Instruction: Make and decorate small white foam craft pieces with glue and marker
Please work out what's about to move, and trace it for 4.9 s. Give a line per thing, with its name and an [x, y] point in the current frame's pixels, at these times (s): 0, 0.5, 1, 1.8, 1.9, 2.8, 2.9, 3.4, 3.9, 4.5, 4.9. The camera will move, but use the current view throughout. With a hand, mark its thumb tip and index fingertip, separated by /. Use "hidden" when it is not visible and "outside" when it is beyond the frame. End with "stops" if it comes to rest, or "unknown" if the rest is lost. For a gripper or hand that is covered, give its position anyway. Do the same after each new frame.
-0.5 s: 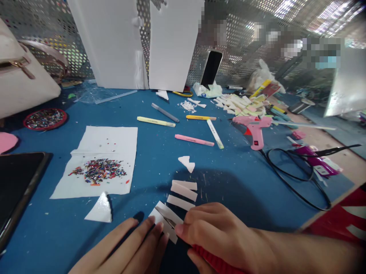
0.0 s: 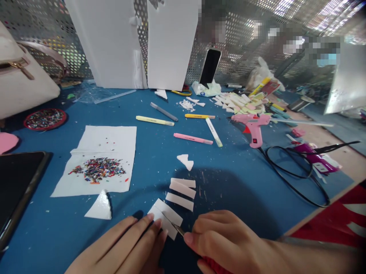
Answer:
red utility knife: [215, 265] outside [338, 263] [266, 189] [270, 189] [211, 152] [217, 155] [241, 169] stops
white foam strip: [170, 212] [170, 212] [170, 212] [170, 212] [170, 212] [177, 216] [180, 218] [184, 224] [175, 202] [176, 184] [179, 184]
white foam strip: [164, 222] [164, 222] [164, 234] [145, 112] [142, 112] stops
right hand: [198, 258]/[193, 256] outside [258, 224]/[250, 216] [230, 171]/[220, 166] [230, 173]/[219, 168] [205, 155]/[201, 143] [202, 159]/[200, 149] [183, 240]/[171, 198] [187, 194]/[184, 172] [205, 193]/[218, 186] [203, 188]/[214, 188]

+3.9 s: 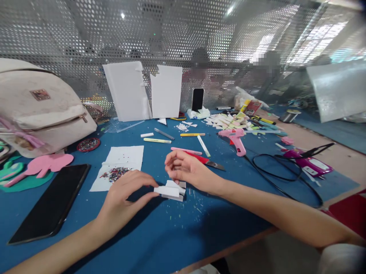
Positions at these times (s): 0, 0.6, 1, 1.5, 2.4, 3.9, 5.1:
white foam strip: [166, 191] [164, 175] [166, 176] [168, 190] [158, 195] [164, 210] [146, 184]
left hand: [157, 190]/[158, 188] [158, 183]/[161, 182] [161, 185]/[163, 184] [173, 196]/[176, 195] [163, 197]/[161, 198] [174, 211]/[158, 195] [151, 182]/[139, 178]
right hand: [167, 176]/[167, 166] [174, 172]/[180, 167] [174, 170]/[177, 168] [175, 174]/[176, 176] [164, 192]/[173, 188] [156, 206]/[166, 187] [162, 213]/[163, 213]

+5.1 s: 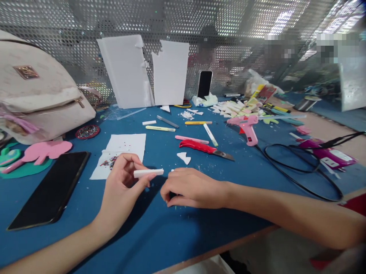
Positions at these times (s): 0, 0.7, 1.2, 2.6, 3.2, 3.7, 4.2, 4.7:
white foam strip: [149, 173] [149, 173] [154, 180] [151, 184] stops
left hand: [155, 171]/[141, 167] [156, 171]/[143, 167] [159, 178]/[146, 172] [157, 178]/[147, 178] [156, 181]/[155, 181] [145, 156]/[149, 160] [153, 163]/[156, 169] [155, 165]/[156, 169]
right hand: [167, 203]/[168, 203] [164, 203]/[165, 203] [167, 173]/[178, 165] [182, 107]/[183, 102] [183, 119]/[181, 117] [182, 194]/[164, 181] [178, 190]/[164, 182] [168, 188]/[159, 175]

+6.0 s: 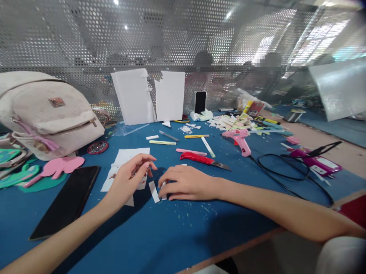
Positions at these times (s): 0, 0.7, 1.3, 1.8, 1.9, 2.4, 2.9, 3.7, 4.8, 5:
white foam strip: [181, 185] [178, 180] [171, 182] [169, 184] [169, 184] [163, 169] [168, 176] [168, 180] hidden hidden
white foam strip: [164, 191] [175, 195] stops
left hand: [153, 161]/[156, 161] [169, 178]/[171, 174] [174, 183]/[176, 192] [172, 181]/[171, 191] [172, 181]/[171, 191] [160, 174]/[159, 173] [168, 178]/[167, 184] [170, 184]/[168, 191] [175, 184]/[175, 177] [187, 184]/[185, 174]
right hand: [168, 197]/[161, 195] [177, 181]/[173, 176] [178, 174]/[174, 172] [179, 173]/[168, 177] [178, 174]/[168, 176] [181, 172]/[174, 167] [174, 172]/[177, 169] [176, 176]/[175, 177] [182, 155]/[183, 152] [183, 154]/[184, 153]

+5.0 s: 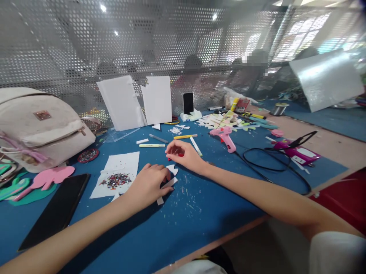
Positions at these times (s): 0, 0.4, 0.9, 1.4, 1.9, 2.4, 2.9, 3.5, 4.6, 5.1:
white foam strip: [170, 183] [165, 181] [158, 181] [151, 180] [152, 182] [153, 180] [155, 182] [155, 180] stops
left hand: [174, 184]/[172, 175] [163, 187]/[169, 182] [150, 198]/[160, 198] [149, 186]/[151, 183] [149, 187]/[152, 186] [148, 184]/[153, 182] [149, 181]/[158, 178] [148, 179]/[159, 176] [157, 185]/[158, 175] [158, 185]/[159, 175]
right hand: [167, 156]/[167, 154] [165, 160]/[166, 156] [162, 176]/[160, 171] [159, 175]/[161, 163] [160, 175]/[161, 166] [161, 174]/[164, 165] [161, 178]/[163, 173] [160, 178]/[161, 172] [174, 118]/[174, 115] unknown

